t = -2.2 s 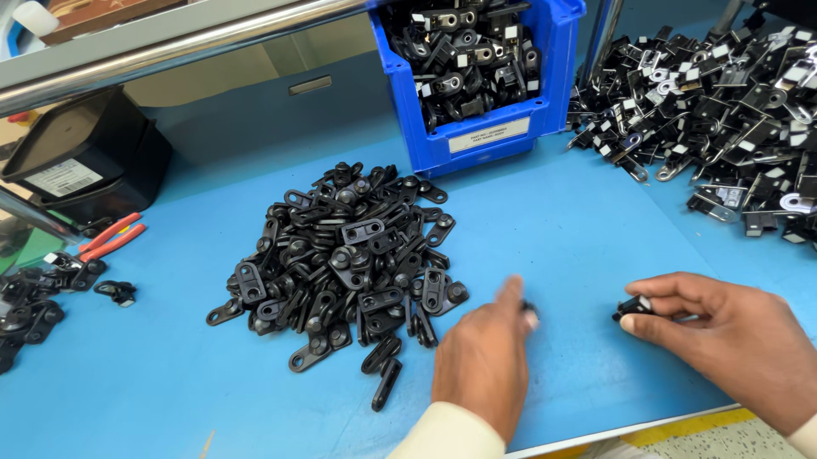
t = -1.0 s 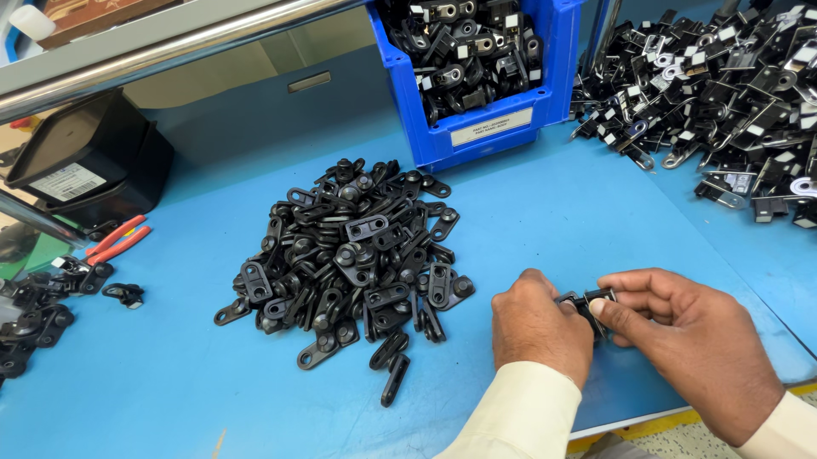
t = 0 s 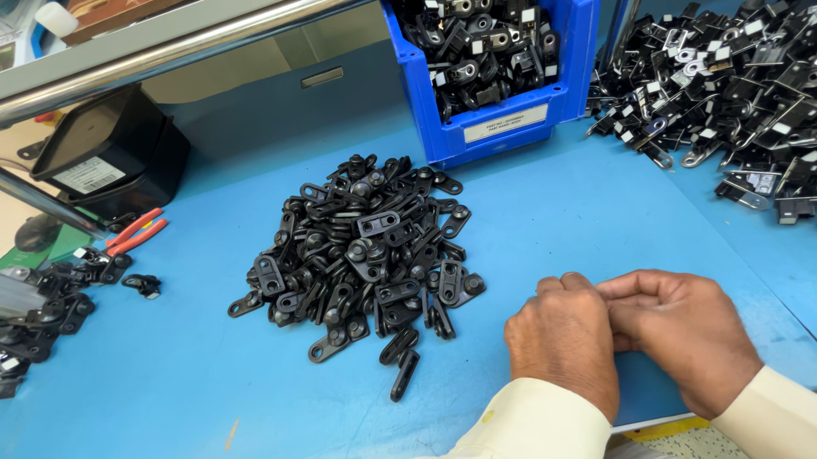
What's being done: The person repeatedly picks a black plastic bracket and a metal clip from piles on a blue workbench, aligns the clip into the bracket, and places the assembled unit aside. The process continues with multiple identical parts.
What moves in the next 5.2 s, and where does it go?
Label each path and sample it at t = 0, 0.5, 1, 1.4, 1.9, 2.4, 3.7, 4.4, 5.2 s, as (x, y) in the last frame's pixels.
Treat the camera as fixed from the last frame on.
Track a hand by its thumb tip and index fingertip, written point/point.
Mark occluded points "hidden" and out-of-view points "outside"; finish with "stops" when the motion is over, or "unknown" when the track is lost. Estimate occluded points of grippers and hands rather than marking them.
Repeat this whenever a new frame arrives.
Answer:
black plastic bracket: (573, 299) (564, 293) (553, 285) (572, 298) (556, 302) (566, 300) (573, 307) (553, 295) (544, 273)
metal clip with white pad: (590, 298) (579, 295) (564, 283) (573, 298) (561, 302) (568, 302) (574, 304) (556, 295) (543, 274)
left hand: (583, 342)/(570, 307) (576, 307)/(552, 296) (568, 305)/(538, 272) (585, 310)/(564, 279) (562, 318)/(546, 288) (556, 319)/(538, 284) (571, 317)/(566, 288) (547, 311)/(532, 264) (554, 280)/(533, 259)
right hand: (598, 308)/(594, 299) (602, 294)/(592, 296) (580, 283)/(577, 275) (582, 284)/(587, 305) (585, 281)/(579, 302) (598, 298)/(594, 298) (597, 285)/(598, 307) (581, 296)/(575, 289) (581, 296)/(580, 279)

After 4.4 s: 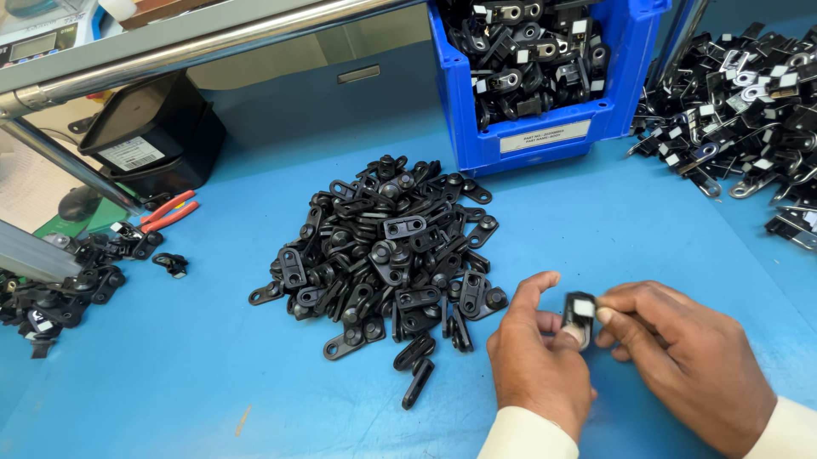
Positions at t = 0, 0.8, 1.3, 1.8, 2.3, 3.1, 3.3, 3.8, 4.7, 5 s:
black plastic bracket: (577, 317) (570, 293) (588, 292) (596, 303) (607, 293) (611, 303) (608, 309) (671, 372) hidden hidden
metal clip with white pad: (581, 317) (569, 295) (587, 290) (601, 309) (607, 297) (611, 303) (608, 308) (669, 378) hidden hidden
left hand: (569, 334)/(558, 283) (581, 303)/(560, 279) (603, 293)/(567, 279) (605, 309)/(577, 286) (606, 295)/(584, 286) (597, 297)/(589, 309) (593, 307)/(587, 315) (652, 359)/(642, 350) (481, 303)/(466, 269) (488, 286)/(478, 267)
right hand: (607, 322)/(601, 313) (607, 322)/(607, 304) (629, 315)/(618, 326) (642, 303)/(629, 310) (635, 298)/(615, 309) (641, 305)/(622, 305) (644, 307)/(622, 312) (682, 356)/(675, 353) outside (726, 178)/(735, 168)

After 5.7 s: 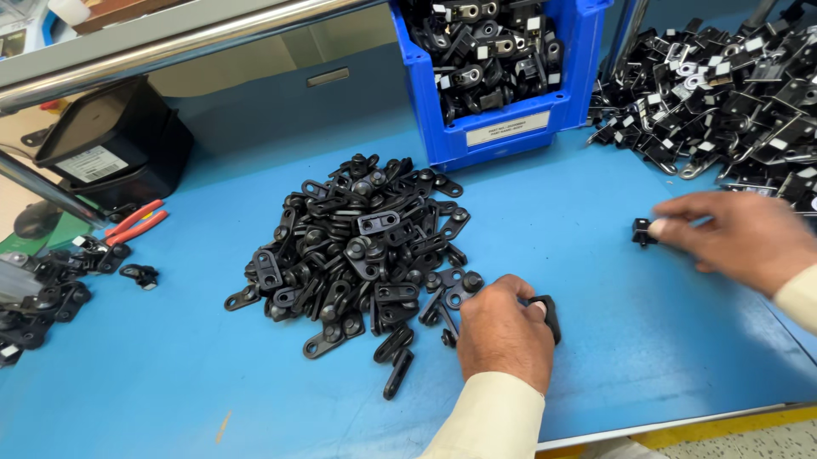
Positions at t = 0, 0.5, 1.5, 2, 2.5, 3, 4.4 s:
black plastic bracket: (546, 316) (551, 322) (597, 311) (597, 308) (580, 296) stops
metal clip with white pad: (643, 232) (639, 257) (612, 311) (607, 308) (593, 300) (592, 293) (579, 292)
left hand: (538, 312)/(531, 302) (538, 310)/(527, 302) (582, 309)/(579, 320) (591, 324)/(584, 315) (596, 314)/(569, 295) (586, 326)/(570, 294) (590, 310)/(573, 277)
right hand: (656, 232)/(666, 217) (648, 275)/(645, 239) (616, 326)/(623, 297) (613, 323)/(615, 306) (614, 301)/(601, 306) (596, 296)/(591, 293) (611, 307)/(598, 304)

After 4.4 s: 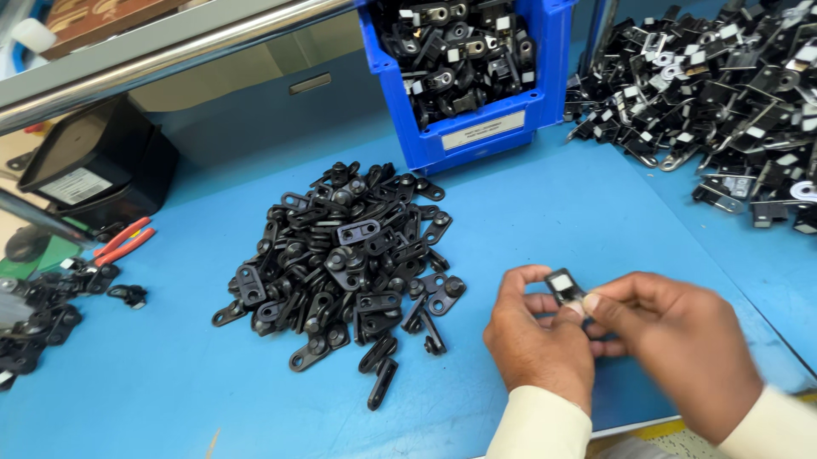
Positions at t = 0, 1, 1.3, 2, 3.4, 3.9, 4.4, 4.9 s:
black plastic bracket: (566, 289) (579, 298) (594, 280) (574, 282) hidden hidden hidden hidden
metal clip with white pad: (566, 289) (585, 303) (595, 280) (574, 281) hidden hidden hidden hidden
black plastic bracket: (446, 296) (446, 296) (446, 296) (446, 296) (446, 296) (454, 288) (488, 271) (496, 306)
metal clip with white pad: (638, 152) (638, 152) (638, 152) (638, 152) (638, 152) (638, 152) (645, 141) (614, 259)
left hand: (576, 308)/(557, 275) (595, 300)/(572, 283) (588, 279)/(576, 279) (592, 282)/(567, 287) (545, 344)/(542, 320) (448, 300)/(451, 269) (494, 290)/(489, 262) (498, 302)/(479, 272)
right hand: (598, 303)/(587, 300) (622, 293)/(611, 295) (638, 293)/(627, 277) (627, 288)/(614, 283) (723, 385)/(714, 376) outside/(617, 451) (646, 144)/(669, 131) (621, 270)/(630, 241)

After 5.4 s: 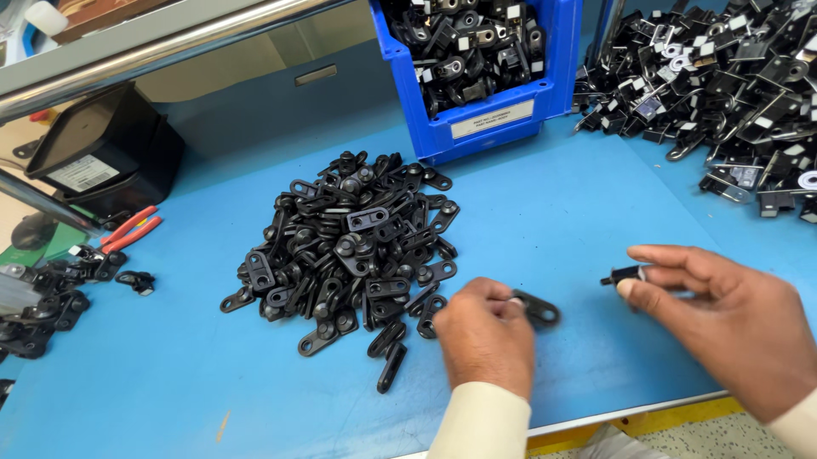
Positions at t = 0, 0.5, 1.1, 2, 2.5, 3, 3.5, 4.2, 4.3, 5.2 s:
black plastic bracket: (535, 309) (570, 299) (572, 302) (574, 306) (571, 293) (568, 281) (581, 295) (585, 308) (589, 310) (592, 317)
metal clip with white pad: (625, 275) (592, 297) (596, 281) (583, 296) (575, 278) (584, 277) (588, 289) (592, 298) (597, 299) (602, 308)
left hand: (512, 301)/(509, 293) (562, 300)/(557, 307) (582, 307)/(576, 295) (565, 301)/(545, 291) (582, 328)/(551, 288) (577, 305)/(558, 270) (599, 310)/(580, 270) (599, 323)/(575, 290) (600, 324)/(576, 290) (597, 331)/(582, 296)
right hand: (632, 295)/(633, 259) (593, 317)/(601, 287) (597, 290)/(588, 285) (585, 284)/(576, 280) (573, 274)/(568, 270) (602, 275)/(593, 287) (597, 292)/(604, 313) (599, 307)/(599, 324) (604, 303)/(601, 322) (626, 323)/(627, 314)

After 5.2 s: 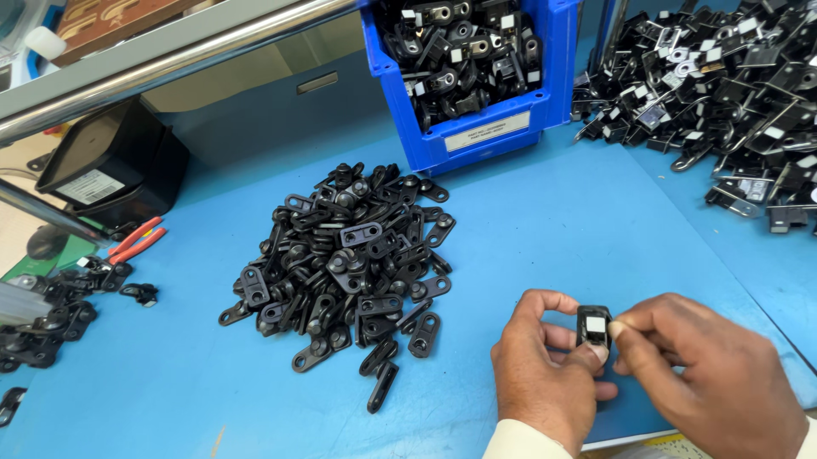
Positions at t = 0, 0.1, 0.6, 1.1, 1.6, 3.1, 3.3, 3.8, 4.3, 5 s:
black plastic bracket: (592, 333) (598, 336) (600, 315) (581, 303) (601, 303) (615, 300) (624, 305) hidden hidden hidden
metal clip with white pad: (595, 333) (600, 335) (600, 312) (579, 301) (609, 305) (618, 298) (625, 297) hidden hidden hidden
black plastic bracket: (424, 334) (424, 334) (424, 334) (424, 334) (424, 334) (424, 334) (424, 334) (424, 334) (448, 325) (482, 312)
left hand: (597, 349)/(581, 311) (600, 350)/(584, 311) (612, 325)/(592, 284) (595, 307)/(564, 285) (614, 302)/(598, 285) (637, 319)/(594, 286) (624, 330)/(598, 279) (592, 377)/(590, 350) (453, 319)/(448, 289) (497, 321)/(486, 306)
right hand: (630, 338)/(630, 329) (629, 346)/(630, 336) (623, 316)/(610, 336) (622, 334)/(617, 322) (637, 297)/(629, 304) (655, 300)/(640, 301) (664, 301)/(647, 307) (750, 427)/(744, 419) outside (712, 185)/(717, 188)

